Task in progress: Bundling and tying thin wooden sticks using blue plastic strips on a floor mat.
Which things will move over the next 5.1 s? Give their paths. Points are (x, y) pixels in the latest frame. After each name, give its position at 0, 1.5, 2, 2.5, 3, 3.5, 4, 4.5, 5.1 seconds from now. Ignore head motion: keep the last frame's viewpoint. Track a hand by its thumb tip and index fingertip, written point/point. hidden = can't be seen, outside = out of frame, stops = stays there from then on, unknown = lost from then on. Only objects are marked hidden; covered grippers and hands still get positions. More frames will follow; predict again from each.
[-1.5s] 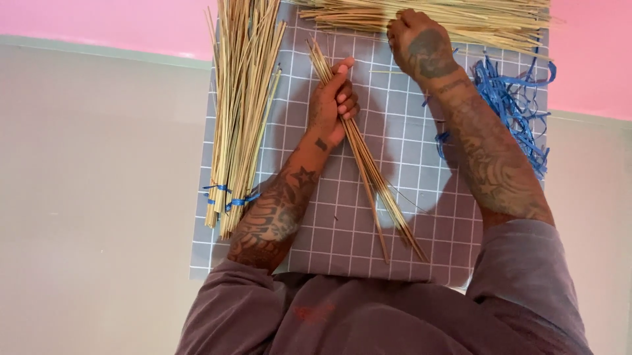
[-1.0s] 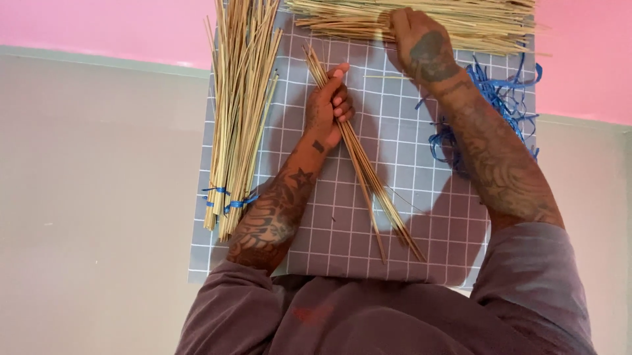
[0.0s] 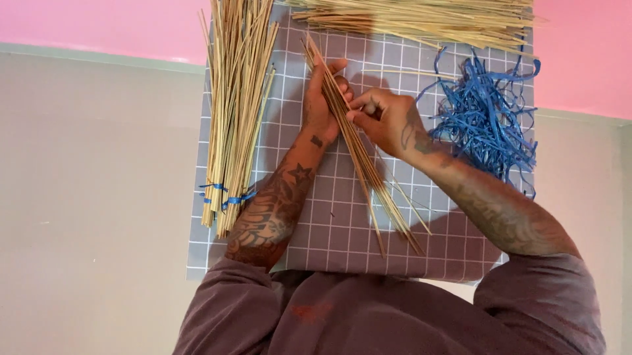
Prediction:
bundle of thin wooden sticks: (354, 146) (356, 148) (356, 147) (360, 142) (371, 153) (444, 135) (526, 98) (435, 120) (387, 119)
left hand: (317, 62)/(344, 64) (312, 52)/(345, 58) (311, 55)/(344, 59) (324, 53)/(346, 53) (329, 57)/(338, 48) (332, 46)/(332, 53) (382, 103)/(397, 103) (380, 192)/(371, 147) (391, 168)/(386, 139)
right hand: (352, 115)/(354, 111) (449, 23)/(448, 16) (400, 77)/(398, 80) (351, 114)/(347, 101) (374, 162)/(393, 121) (361, 147)/(394, 84) (470, 84)/(443, 130) (383, 130)/(389, 161) (358, 157)/(359, 151)

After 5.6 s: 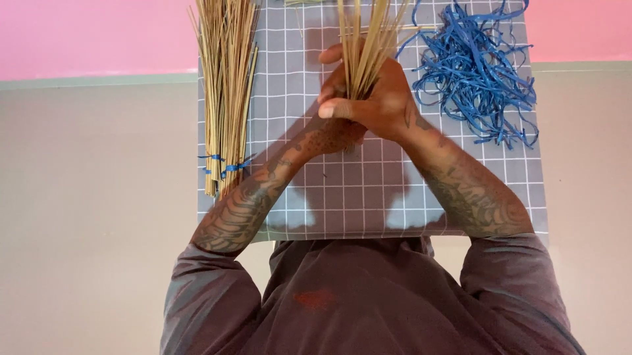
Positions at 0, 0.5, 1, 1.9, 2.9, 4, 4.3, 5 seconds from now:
bundle of thin wooden sticks: (361, 67) (359, 55) (374, 55) (387, 63) (378, 59) (385, 71) (393, 66) (362, 55)
left hand: (364, 128)/(361, 114) (367, 135)/(365, 131) (384, 114)/(370, 69) (385, 127)/(362, 143) (377, 124)/(374, 141) (376, 152)/(379, 134) (357, 155)/(363, 108) (390, 61)/(375, 95)
right hand: (326, 111)/(323, 64) (324, 105)/(327, 101) (365, 86)/(342, 55) (473, 16)/(373, 7) (339, 61)/(355, 107) (339, 100)/(358, 132) (344, 96)/(359, 131) (335, 138)/(336, 139)

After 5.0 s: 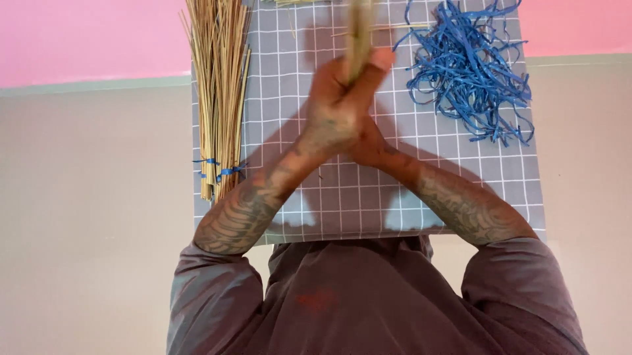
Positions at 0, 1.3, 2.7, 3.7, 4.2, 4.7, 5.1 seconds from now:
bundle of thin wooden sticks: (357, 57) (316, 143) (280, 173) (289, 210) (296, 219) stops
left hand: (383, 66)/(368, 100) (242, 127)/(271, 126) (349, 161)/(345, 153) (354, 163)/(352, 179) (357, 162)/(357, 181) (357, 163)/(359, 184) (352, 165)/(355, 183)
right hand: (332, 140)/(334, 141) (417, 106)/(392, 151) (425, 116)/(355, 97) (367, 160)/(360, 156) (375, 164)/(367, 160) (380, 164)/(371, 155) (403, 140)/(396, 125)

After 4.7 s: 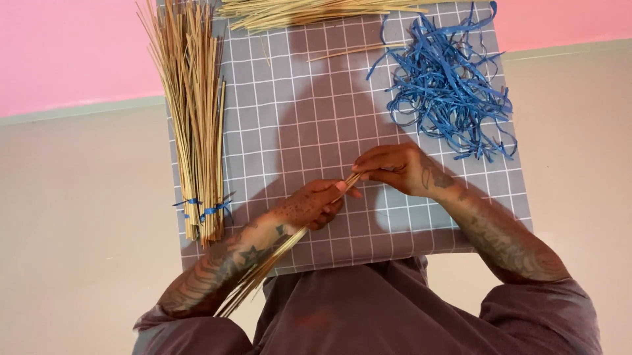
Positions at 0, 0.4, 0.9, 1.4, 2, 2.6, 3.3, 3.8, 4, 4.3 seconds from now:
bundle of thin wooden sticks: (291, 241) (290, 239) (288, 236) (286, 235) (286, 238) (287, 237) (303, 230) (304, 234) (302, 236) (309, 229)
blue plastic strip: (493, 12) (493, 12) (468, 8) (455, 6) (475, 42) (482, 36) (336, 182) (344, 182) (346, 178) (349, 184)
left hand: (343, 179)/(346, 199) (339, 180)/(343, 197) (330, 174)/(344, 189) (325, 172)/(338, 189) (328, 173)/(350, 177) (327, 169)/(347, 162) (336, 163)/(359, 162) (335, 177)/(356, 174) (339, 193)/(358, 189) (339, 160)/(339, 204)
right hand: (365, 177)/(355, 170) (387, 152)/(378, 138) (460, 29)/(452, 19) (476, 3)/outside (490, 25)/(496, 25) (489, 45)/(487, 50) (358, 167)/(360, 169) (358, 170)/(364, 178) (356, 172)/(364, 179) (356, 176)/(360, 184)

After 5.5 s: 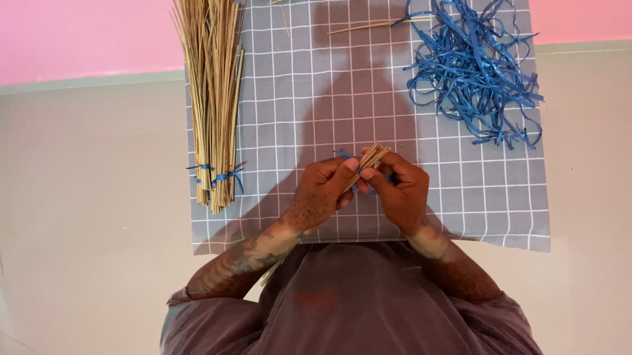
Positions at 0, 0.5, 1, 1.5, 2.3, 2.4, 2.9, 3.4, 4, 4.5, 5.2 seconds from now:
bundle of thin wooden sticks: (316, 217) (319, 217) (318, 220) (330, 223) (306, 226) (306, 225) (315, 219) (315, 213) (307, 219) stops
blue plastic strip: (357, 170) (358, 170) (359, 176) (374, 195) (344, 175) (345, 176) (357, 181) (342, 164) (351, 167) (350, 167) (355, 176)
left hand: (354, 153)/(359, 187) (350, 157)/(365, 172) (348, 160)/(360, 171) (366, 183)/(370, 195) (332, 161)/(342, 171) (332, 162)/(343, 172) (358, 186)/(356, 191) (353, 173)/(351, 185) (345, 164)/(342, 175) (342, 165)/(348, 161) (340, 164)/(350, 170)
right hand: (362, 167)/(366, 157) (365, 169)/(363, 156) (369, 174)/(362, 172) (380, 169)/(374, 168) (363, 190)/(358, 190) (363, 185)/(360, 190) (371, 169)/(365, 174) (352, 168)/(354, 165) (368, 177)/(361, 179) (366, 170)/(366, 178) (370, 179)/(365, 183)

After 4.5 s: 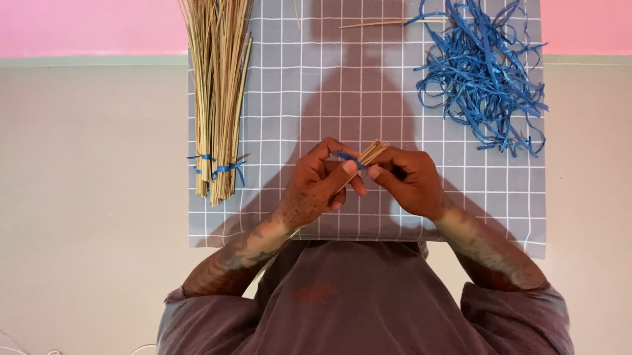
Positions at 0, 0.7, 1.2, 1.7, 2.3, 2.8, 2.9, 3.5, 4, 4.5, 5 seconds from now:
bundle of thin wooden sticks: (313, 211) (315, 212) (327, 213) (308, 212) (321, 212) (320, 205) (314, 204) (316, 206) (279, 102) (303, 95) (337, 93)
blue plastic strip: (357, 164) (361, 173) (372, 183) (345, 159) (362, 175) (352, 165) (348, 160) (362, 161) (410, 181) (373, 163) (365, 164)
left hand: (350, 161)/(355, 157) (348, 159)/(357, 166) (364, 178)/(369, 182) (333, 149)/(341, 153) (364, 179)/(366, 176) (358, 166)/(356, 175) (354, 159)/(353, 167) (352, 148)/(358, 148) (418, 178)/(411, 170) (367, 160)/(372, 169) (360, 168)/(354, 150)
right hand: (372, 167)/(372, 175) (375, 176)/(370, 180) (365, 148)/(370, 150) (361, 178)/(361, 181) (381, 164)/(382, 167) (354, 161)/(367, 157) (352, 163)/(366, 159) (358, 171)/(363, 175) (416, 160)/(418, 152) (380, 170)/(378, 174) (372, 166)/(372, 167)

